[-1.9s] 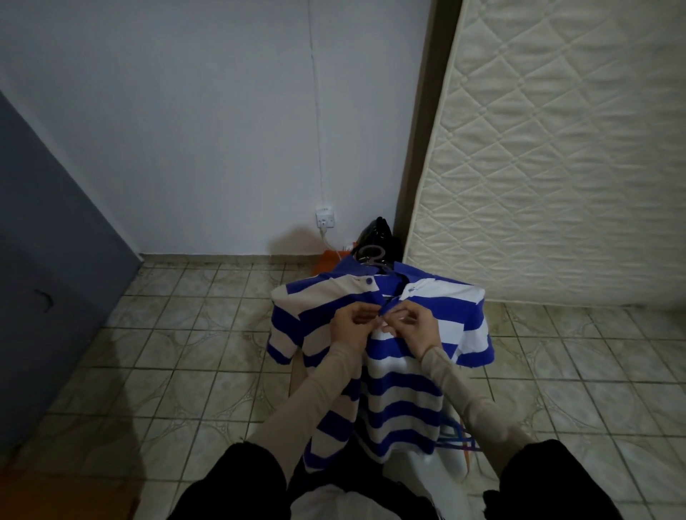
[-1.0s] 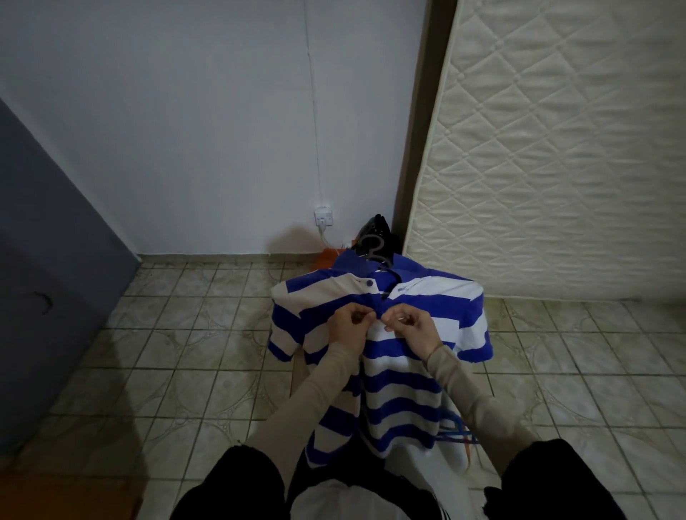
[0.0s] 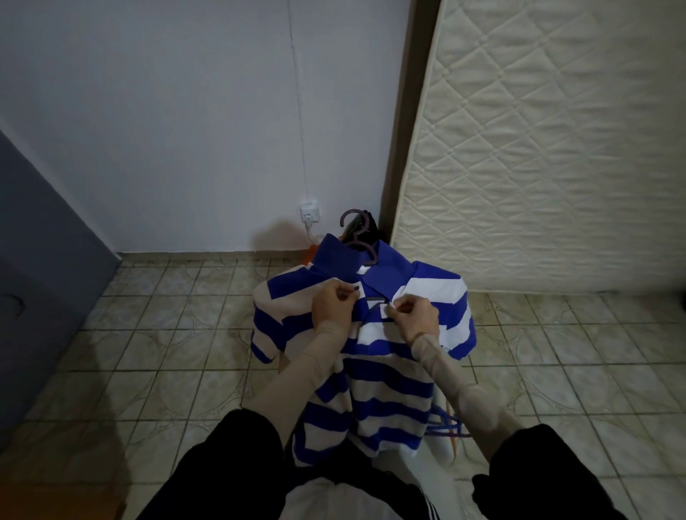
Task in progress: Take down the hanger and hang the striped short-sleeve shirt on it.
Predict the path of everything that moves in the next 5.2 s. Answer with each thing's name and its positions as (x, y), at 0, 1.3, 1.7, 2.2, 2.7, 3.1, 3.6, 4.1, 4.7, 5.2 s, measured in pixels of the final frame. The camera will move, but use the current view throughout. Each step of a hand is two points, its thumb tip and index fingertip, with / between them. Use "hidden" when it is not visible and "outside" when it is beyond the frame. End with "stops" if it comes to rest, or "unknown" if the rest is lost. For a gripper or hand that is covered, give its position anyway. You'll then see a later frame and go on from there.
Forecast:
brown plastic hanger: (359, 246) (360, 246) (361, 246) (361, 246) (360, 246) (359, 246) (358, 240) (354, 232) (351, 229) (350, 224)
left hand: (355, 290)/(354, 289) (354, 285)/(355, 286) (361, 293)/(358, 286) (354, 293)/(357, 286) (346, 293)/(351, 289) (341, 296)/(342, 286) (333, 243)/(335, 227) (330, 239)/(333, 236) (329, 271)/(311, 257) (310, 282)/(292, 269)
right hand: (386, 304)/(391, 308) (363, 291)/(366, 288) (369, 295)/(364, 291) (360, 295)/(362, 293) (365, 299)/(362, 294) (375, 296)/(372, 294) (372, 249)/(373, 242) (349, 256)/(352, 248) (347, 247)/(337, 239) (328, 241)/(323, 241)

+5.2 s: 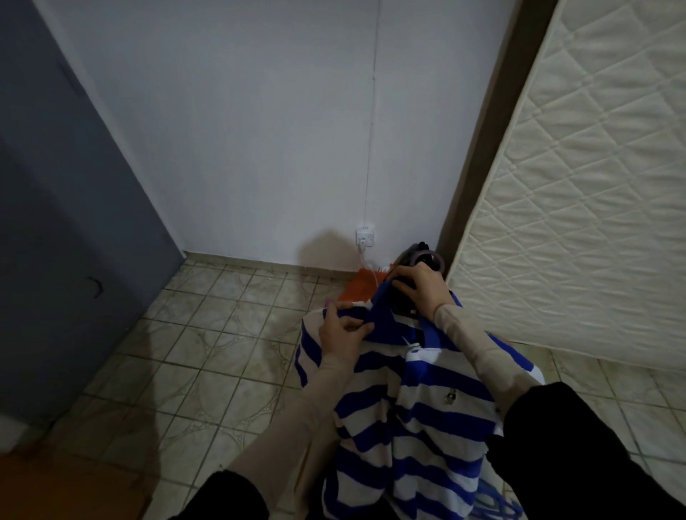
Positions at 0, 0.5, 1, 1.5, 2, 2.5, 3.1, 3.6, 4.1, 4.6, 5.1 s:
brown plastic hanger: (421, 268) (428, 277) (425, 275) (422, 275) (414, 295) (419, 301) (410, 290) (405, 288) (411, 277) stops
left hand: (371, 324)/(353, 307) (359, 331)/(345, 316) (391, 311)/(371, 307) (378, 315)/(373, 316) (384, 310)/(379, 309) (397, 318)/(401, 300) (393, 305)/(389, 303) (389, 303)/(396, 291) (445, 304)/(462, 303) (446, 299)/(459, 301) (460, 303)/(459, 292)
right hand: (394, 282)/(389, 281) (386, 276)/(386, 278) (393, 297)/(385, 285) (400, 294)/(395, 289) (410, 299)/(399, 283) (415, 351)/(436, 325) (422, 343)/(437, 314) (430, 327)/(441, 319) (458, 325)/(465, 335) (456, 339)/(461, 334) (482, 343)/(488, 337)

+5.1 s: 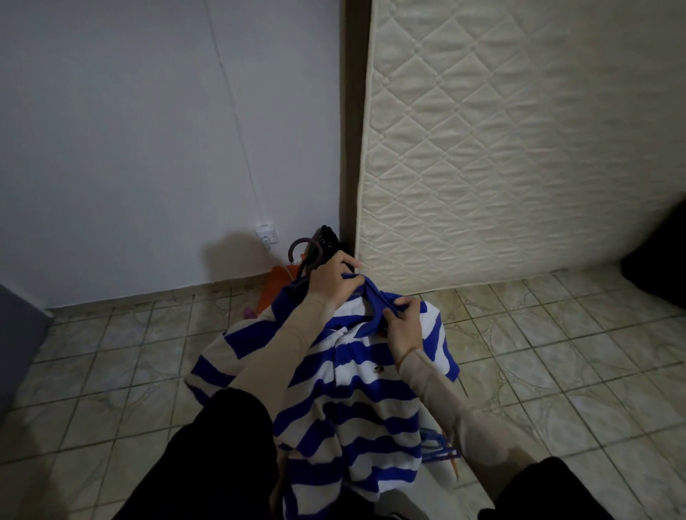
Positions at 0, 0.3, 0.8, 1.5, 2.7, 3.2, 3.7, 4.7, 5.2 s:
blue and white striped polo shirt: (343, 386) (343, 386) (341, 387) (343, 390) (339, 391) (338, 396) (336, 391) (336, 396) (337, 404)
brown plastic hanger: (308, 266) (306, 263) (307, 264) (310, 265) (316, 283) stops
left hand: (360, 279)/(356, 270) (340, 276)/(354, 274) (349, 282)/(354, 278) (360, 296)/(368, 284) (292, 303)/(293, 287) (287, 298)/(292, 288) (266, 294)/(266, 290) (298, 296)/(292, 279) (294, 301)/(295, 293)
right hand: (388, 311)/(391, 304) (388, 317)/(379, 311) (360, 311)/(373, 315) (364, 323)/(371, 319) (354, 297)/(350, 275) (355, 284)/(349, 280) (364, 278)/(363, 280) (328, 290)/(333, 279) (331, 292)/(330, 291)

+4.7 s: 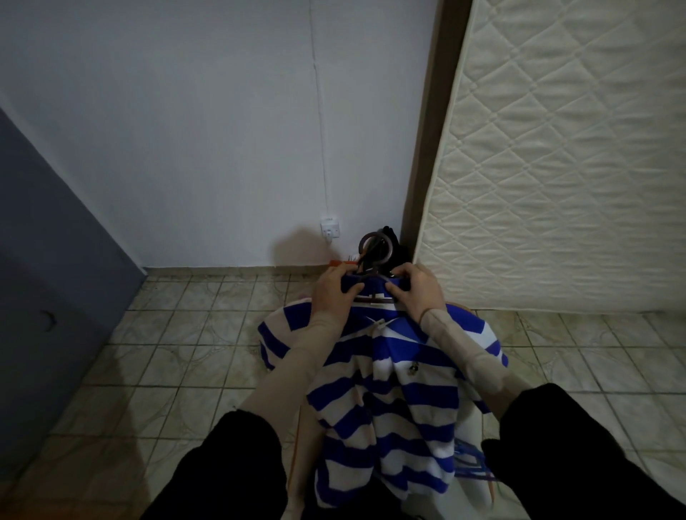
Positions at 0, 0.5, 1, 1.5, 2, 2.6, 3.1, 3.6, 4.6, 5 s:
blue and white striped polo shirt: (382, 384) (382, 391) (375, 361) (368, 298) (336, 316) outside hidden hidden hidden hidden
brown plastic hanger: (375, 278) (375, 279) (367, 210) (355, 75) (276, 67) outside hidden hidden hidden hidden
left hand: (359, 284)/(356, 268) (355, 289)/(356, 281) (339, 220)/(347, 211) (320, 92)/(326, 72) (236, 93)/(243, 69) outside unknown
right hand: (388, 283)/(394, 275) (391, 286)/(389, 285) (387, 215)/(385, 211) (383, 85)/(380, 83) (314, 76)/(309, 68) outside unknown

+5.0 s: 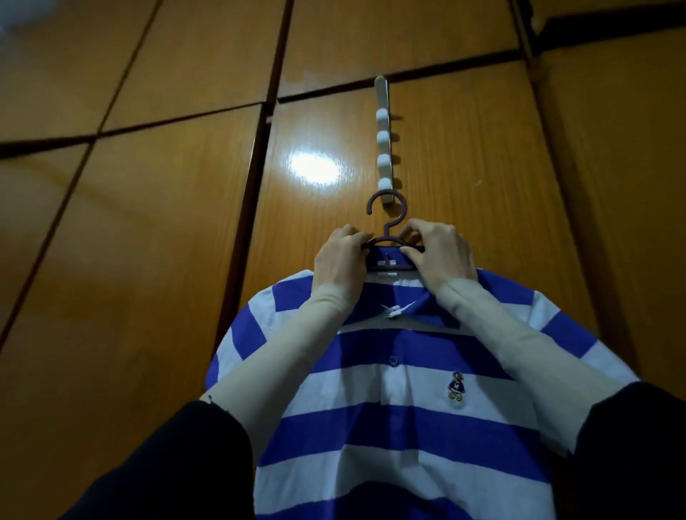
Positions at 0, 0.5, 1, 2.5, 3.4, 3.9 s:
blue and white striped polo shirt: (399, 412) (405, 371) (400, 386) (390, 414) (381, 464) (378, 475)
left hand: (362, 242)/(370, 228) (369, 228)/(378, 215) (350, 236)/(352, 237) (351, 344)/(331, 299) (263, 500)/(258, 437) outside/(259, 503)
right hand: (402, 245)/(401, 233) (400, 229)/(398, 220) (422, 235)/(426, 236) (408, 340)/(430, 290) outside/(488, 473) outside

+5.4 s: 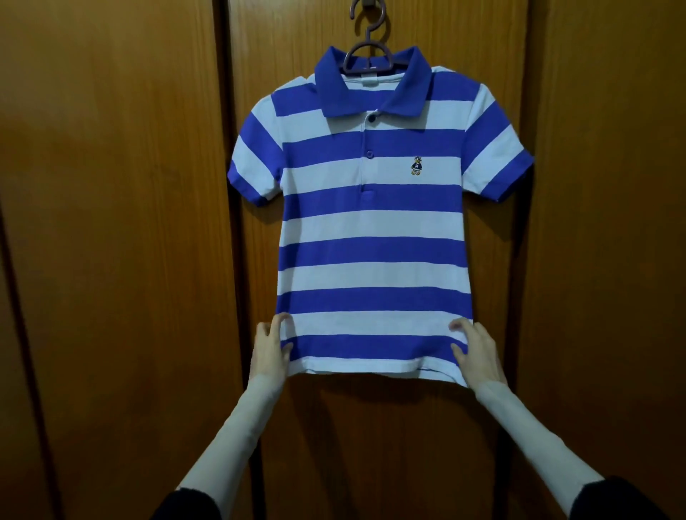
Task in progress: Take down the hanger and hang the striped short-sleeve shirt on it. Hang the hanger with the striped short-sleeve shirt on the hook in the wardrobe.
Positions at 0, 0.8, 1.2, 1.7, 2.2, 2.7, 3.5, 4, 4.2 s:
left hand: (293, 339)/(287, 313) (527, 360)/(526, 321) outside outside unknown
right hand: (455, 344)/(449, 328) (605, 381)/(592, 340) outside unknown

